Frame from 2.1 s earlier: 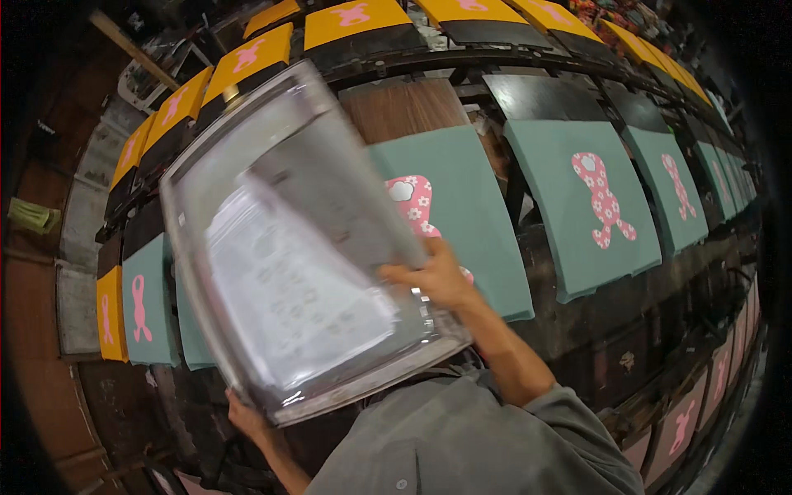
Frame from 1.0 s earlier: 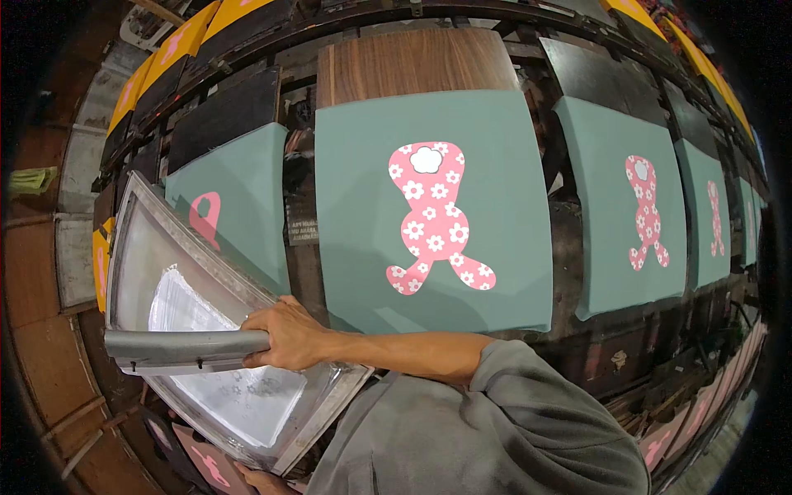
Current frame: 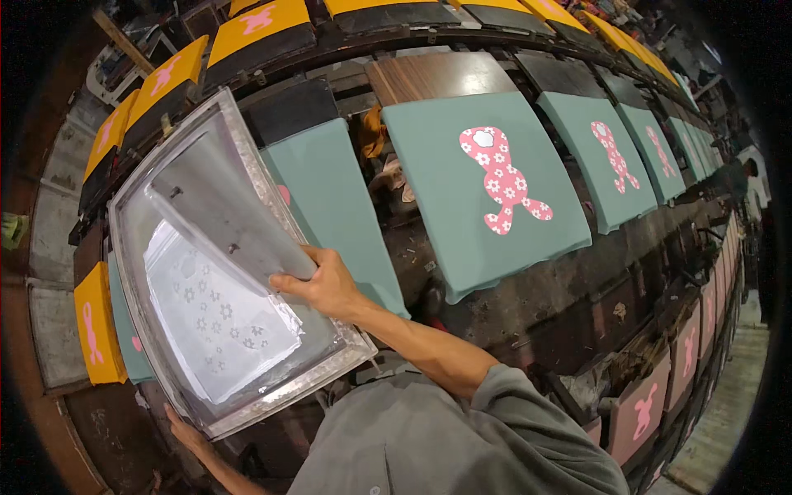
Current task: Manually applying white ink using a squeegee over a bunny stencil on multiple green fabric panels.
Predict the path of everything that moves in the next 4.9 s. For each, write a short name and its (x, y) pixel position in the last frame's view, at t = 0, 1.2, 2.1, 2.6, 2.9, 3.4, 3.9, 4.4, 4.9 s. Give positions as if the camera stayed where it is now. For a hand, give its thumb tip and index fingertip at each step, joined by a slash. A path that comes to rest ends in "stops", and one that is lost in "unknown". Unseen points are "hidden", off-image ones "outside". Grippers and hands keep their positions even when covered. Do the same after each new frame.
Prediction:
metal-framed printing screen: (220, 272) (285, 219) (293, 214) stops
aluminium squeegee: (229, 223) (353, 158) (376, 157) (280, 166) (258, 180) (254, 163) (260, 165) (290, 303) (267, 216)
left hand: (165, 406)/(176, 404) (187, 335)/(202, 338) (208, 318)/(217, 317) (181, 246)/(153, 204) (219, 213)/(221, 191) (210, 189)/(215, 178) (215, 193)/(218, 182) (244, 329)/(241, 310) (221, 250)/(222, 233)
right hand: (271, 284)/(275, 265) (375, 221)/(379, 213) (383, 209)/(389, 203) (333, 181)/(338, 170) (305, 172)/(298, 163) (299, 153)/(289, 142) (314, 155)/(304, 144) (356, 295)/(335, 279) (324, 202)/(312, 190)

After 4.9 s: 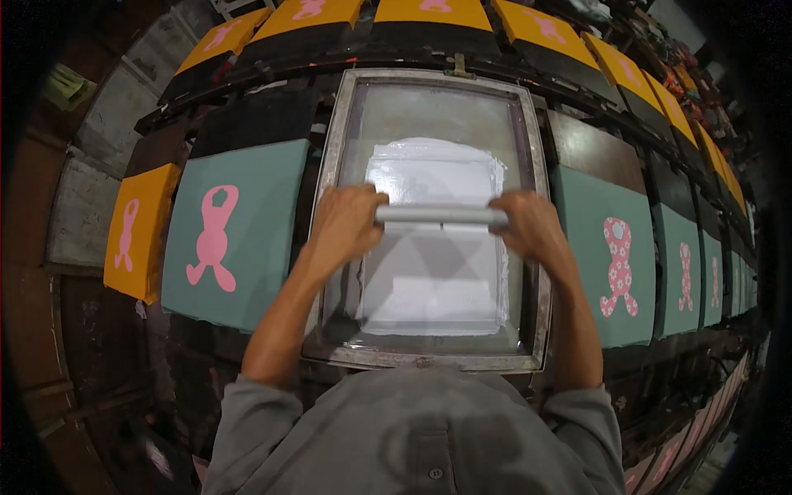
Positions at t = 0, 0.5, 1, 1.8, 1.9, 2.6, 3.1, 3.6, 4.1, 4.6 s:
aluminium squeegee: (441, 217) (436, 169) (436, 261) (437, 320) (441, 279) (432, 167) (435, 264) (434, 336) (437, 158) (436, 234)
left hand: (372, 226)/(379, 209) (373, 169)/(380, 160) (366, 269)/(376, 253) (365, 325)/(373, 311) (362, 284)/(370, 271) (369, 170)/(378, 158) (363, 270)/(374, 255) (364, 345)/(374, 329) (376, 163)/(383, 151) (367, 239)/(376, 226)
right hand: (499, 230)/(490, 212) (494, 182)/(480, 166) (502, 268)/(486, 256) (509, 327)/(493, 312) (517, 287)/(501, 270) (497, 176)/(474, 162) (502, 270)/(485, 259) (502, 345)/(485, 328) (497, 173)/(479, 158) (501, 242)/(485, 227)

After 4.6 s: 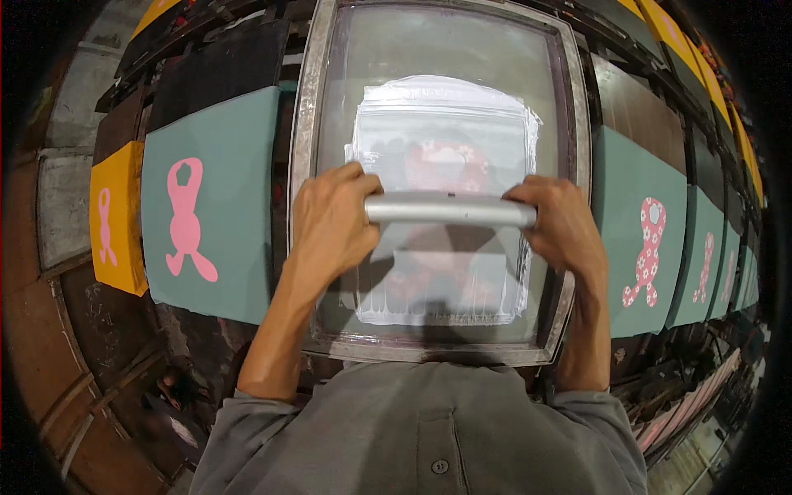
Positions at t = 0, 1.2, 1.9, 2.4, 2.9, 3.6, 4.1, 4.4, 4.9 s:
metal-framed printing screen: (443, 167) (443, 167) (439, 168) (299, 187) (201, 283) (200, 234) (220, 203) (216, 195) (215, 183)
aluminium squeegee: (449, 209) (518, 243) (602, 208) (366, 180) (185, 319) (185, 228) (266, 204) (261, 189) (246, 152)
left hand: (360, 217)/(370, 199) (289, 285)/(281, 259) (287, 274)/(293, 271) (194, 321)/(210, 312) (188, 400)/(197, 393) (167, 356)/(181, 347) (142, 287)/(159, 283) (139, 279)/(155, 275) (133, 258)/(146, 253)
right hand: (529, 221)/(511, 200) (544, 316)/(553, 293) (572, 268)/(573, 250) (399, 285)/(406, 267) (244, 344)/(249, 317) (235, 282)/(245, 255) (270, 275)/(286, 265) (266, 261)/(283, 247) (250, 229)/(271, 217)

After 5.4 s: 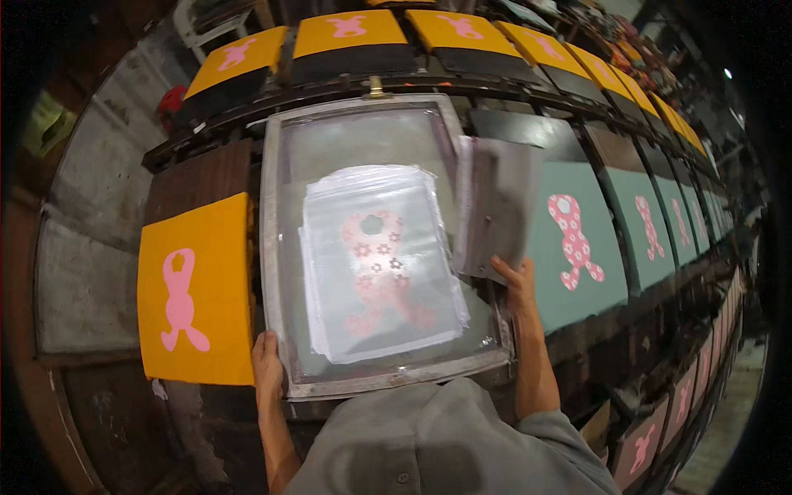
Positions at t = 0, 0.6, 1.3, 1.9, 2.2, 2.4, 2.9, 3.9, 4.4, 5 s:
aluminium squeegee: (495, 210) (379, 196) (386, 271) (382, 258) (365, 183) (368, 197) (387, 291) (381, 275) (364, 187) (383, 286)
left hand: (267, 331)/(270, 331) (307, 226)/(306, 181) (321, 289)/(326, 274) (316, 283)/(322, 265) (314, 200)/(318, 185) (309, 213)/(316, 200) (321, 312)/(326, 295) (303, 300)/(312, 281) (306, 205)/(312, 194) (316, 304)/(324, 289)
right hand: (492, 258)/(492, 252) (431, 203)/(423, 188) (453, 265)/(431, 250) (446, 256)/(435, 240) (417, 188)/(407, 171) (429, 198)/(412, 184) (459, 285)/(435, 273) (458, 265)/(444, 251) (416, 191)/(404, 173) (453, 278)/(432, 267)

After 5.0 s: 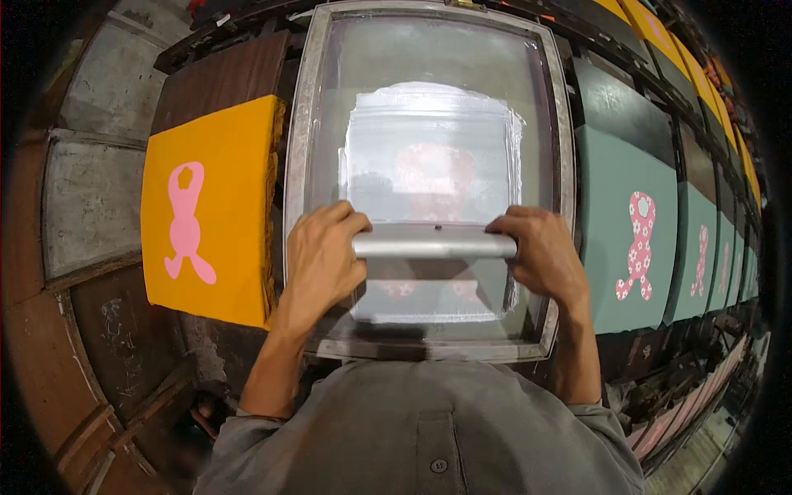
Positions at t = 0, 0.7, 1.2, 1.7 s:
aluminium squeegee: (434, 243) (434, 265) (436, 124) (437, 261)
left hand: (348, 250)/(360, 231) (350, 272)/(358, 251) (354, 134)/(365, 115) (348, 272)/(361, 251)
right hand: (516, 252)/(497, 231) (515, 271)/(502, 250) (511, 148)/(496, 122) (518, 270)/(499, 248)

